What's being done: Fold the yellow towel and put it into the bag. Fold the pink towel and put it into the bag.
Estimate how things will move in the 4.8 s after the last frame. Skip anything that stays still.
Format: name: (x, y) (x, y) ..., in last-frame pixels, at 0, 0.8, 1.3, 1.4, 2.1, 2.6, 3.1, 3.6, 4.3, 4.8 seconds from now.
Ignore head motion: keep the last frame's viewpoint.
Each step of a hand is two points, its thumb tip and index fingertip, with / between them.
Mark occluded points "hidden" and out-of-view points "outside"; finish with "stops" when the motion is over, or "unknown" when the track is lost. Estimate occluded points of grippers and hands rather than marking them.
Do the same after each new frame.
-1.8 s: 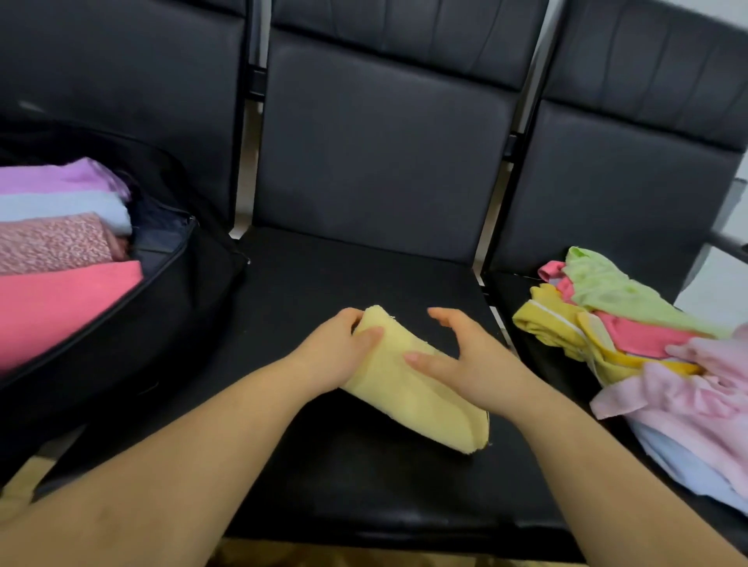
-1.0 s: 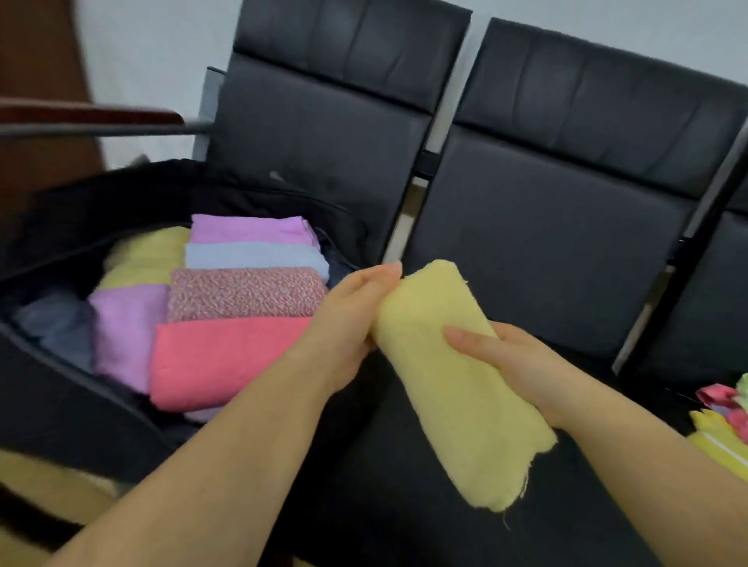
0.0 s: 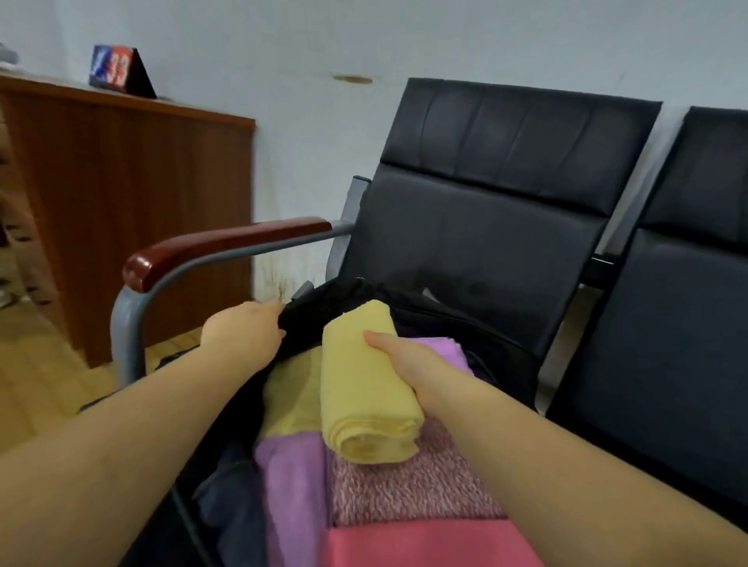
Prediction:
yellow towel: (365, 383) (290, 377) (314, 372) stops
left hand: (285, 321)/(280, 305) (256, 265)/(239, 275) (269, 297)/(249, 287) (296, 310)/(282, 285) outside unknown
right hand: (365, 335)/(373, 350) (296, 336)/(308, 299) (312, 378)/(326, 349) (349, 386)/(359, 354) outside unknown

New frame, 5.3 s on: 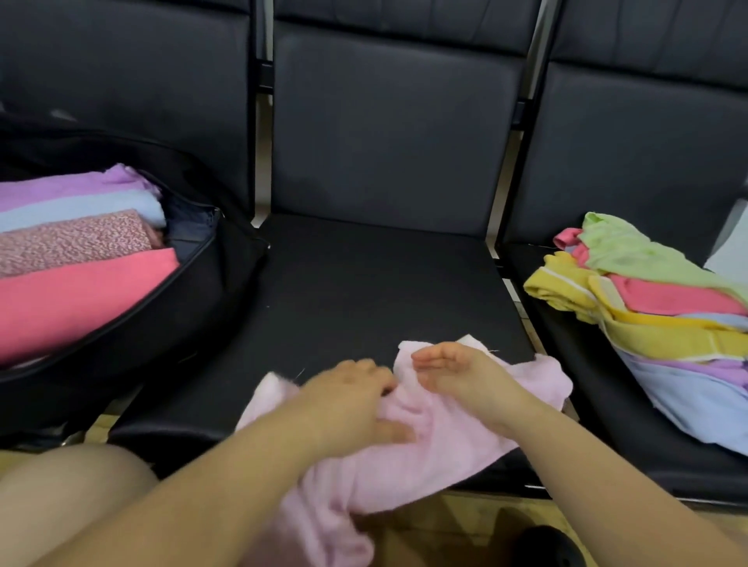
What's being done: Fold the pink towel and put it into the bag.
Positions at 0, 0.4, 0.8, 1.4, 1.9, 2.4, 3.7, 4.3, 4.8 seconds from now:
light pink towel: (403, 450) (413, 462) (425, 470) (427, 471) (388, 467) (433, 485) (407, 353) (394, 312) (394, 341)
left hand: (420, 429)/(395, 395) (387, 425)/(358, 419) (392, 375)/(376, 390) (347, 343)/(338, 352) (259, 310)/(247, 315) (275, 347)/(294, 352) (371, 284)/(339, 254) (349, 233)/(335, 235) (348, 287)/(331, 261)
right hand: (419, 384)/(412, 368) (443, 391)/(461, 395) (459, 394)/(461, 376) (489, 409)/(488, 415) (540, 423)/(538, 436) (587, 378)/(572, 393) (444, 291)/(467, 267) (445, 239)/(459, 245) (447, 289)/(456, 258)

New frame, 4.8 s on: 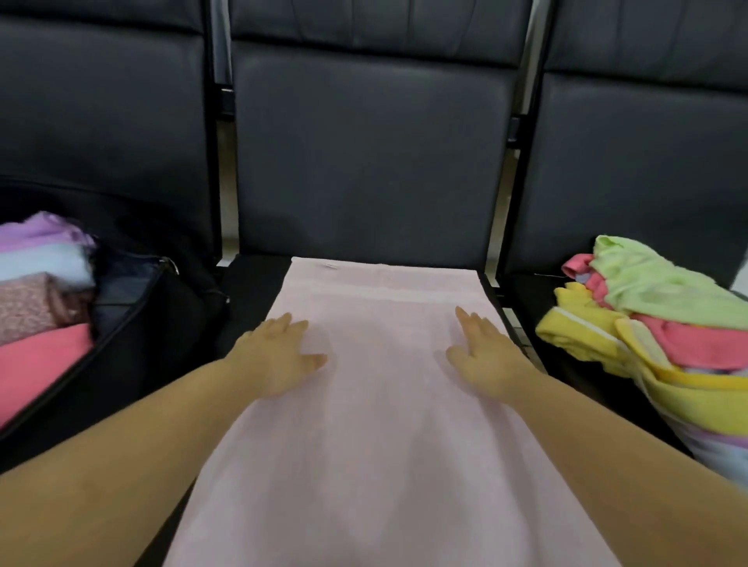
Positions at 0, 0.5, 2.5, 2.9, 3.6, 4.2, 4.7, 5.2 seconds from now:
light pink towel: (386, 415) (393, 497) outside (403, 507) (392, 467) (389, 414) (394, 428) (391, 423)
left hand: (325, 350)/(305, 314) (239, 439)/(211, 397) (130, 327)/(150, 362) (205, 296)/(211, 328) (330, 440)/(277, 363) (305, 442)/(265, 362) (220, 535)/(162, 550) (200, 499)/(176, 540)
right hand: (448, 345)/(455, 303) (543, 426)/(566, 444) (730, 339)/(693, 366) (606, 302)/(593, 324) (445, 434)/(477, 369) (465, 441)/(482, 374) (586, 518)/(621, 529) (598, 488)/(598, 494)

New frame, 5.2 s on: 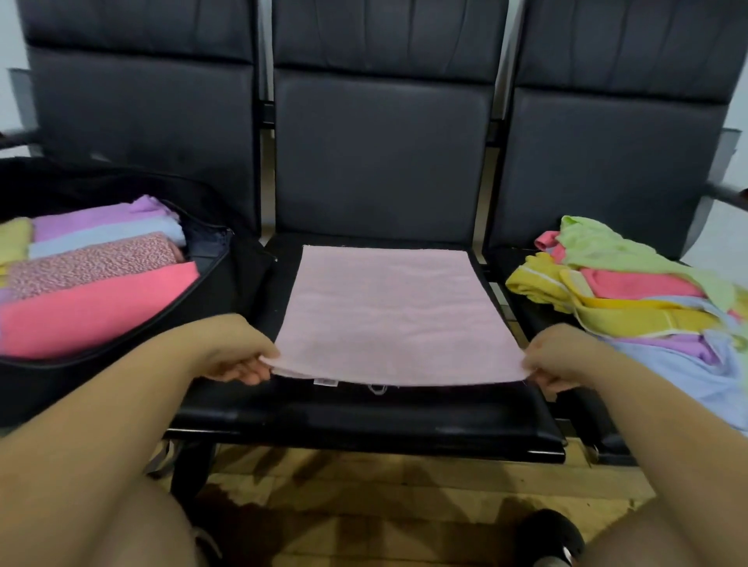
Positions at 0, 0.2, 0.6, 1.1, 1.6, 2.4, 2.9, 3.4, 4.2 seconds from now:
light pink towel: (392, 316) (397, 311) (394, 315) (396, 317) (396, 320) (425, 293) (409, 359) (410, 344) (416, 386)
left hand: (277, 354)/(268, 369) (278, 308)/(274, 322) (291, 364)/(272, 371) (291, 366)/(274, 373) (290, 359)/(289, 361) (200, 65)/(232, 60) (280, 225)/(288, 226) (286, 224)/(295, 216) (308, 375)/(301, 354)
right hand: (526, 362)/(525, 365) (532, 309)/(533, 306) (515, 369)/(528, 367) (515, 374)/(522, 372) (513, 355)/(514, 353) (642, 93)/(635, 92) (530, 248)/(527, 230) (536, 251)/(528, 235) (531, 371)/(541, 369)

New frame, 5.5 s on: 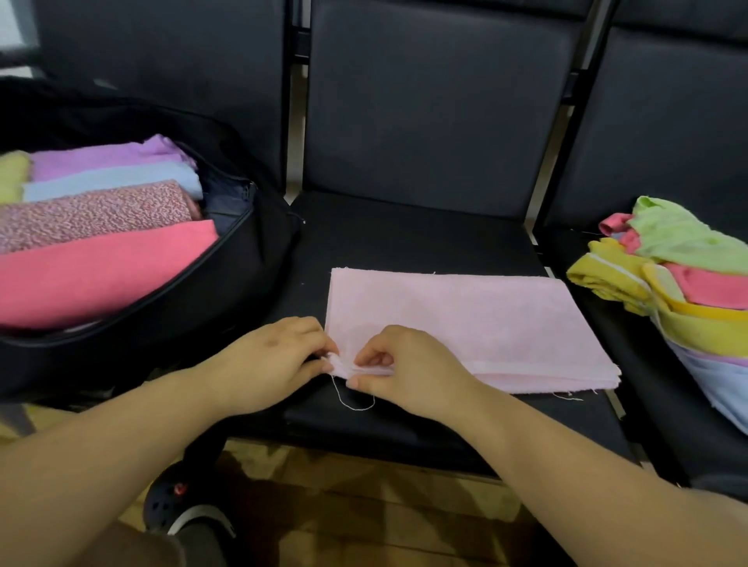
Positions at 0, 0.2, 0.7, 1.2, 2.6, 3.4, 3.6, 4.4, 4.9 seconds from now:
light pink towel: (462, 327) (455, 335) (428, 370) (497, 331) (490, 363) (469, 339) (467, 342) (423, 316) (243, 248)
left hand: (339, 365)/(342, 352) (341, 353)/(332, 365) (329, 344)/(310, 329) (438, 220)/(440, 224) (429, 376)/(425, 359) (413, 284)/(391, 303) (422, 286)/(393, 305) (432, 237)/(408, 244) (126, 109)/(180, 163)
right hand: (343, 377)/(350, 358) (321, 394)/(354, 384) (428, 357)/(409, 351) (610, 326)/(550, 338) (528, 431)/(507, 371) (529, 324)/(547, 316) (529, 329)/(537, 313) (406, 275)/(411, 290) (218, 177)/(232, 229)

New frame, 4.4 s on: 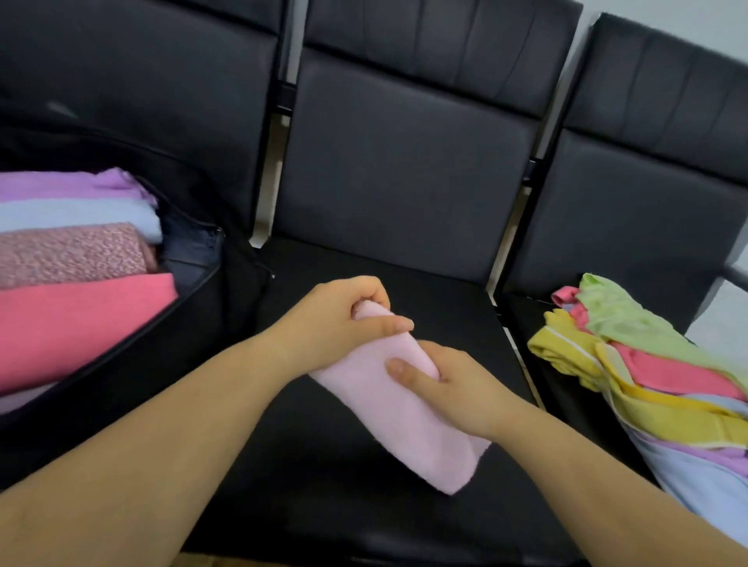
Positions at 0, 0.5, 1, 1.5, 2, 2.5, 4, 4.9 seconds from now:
light pink towel: (400, 403) (179, 322) outside outside outside outside outside outside
left hand: (413, 320)/(388, 325) (84, 163)/(142, 225) outside outside outside outside outside (152, 270)/(131, 221)
right hand: (385, 360)/(385, 366) (186, 247)/(195, 299) outside outside outside outside outside (166, 295)/(183, 233)

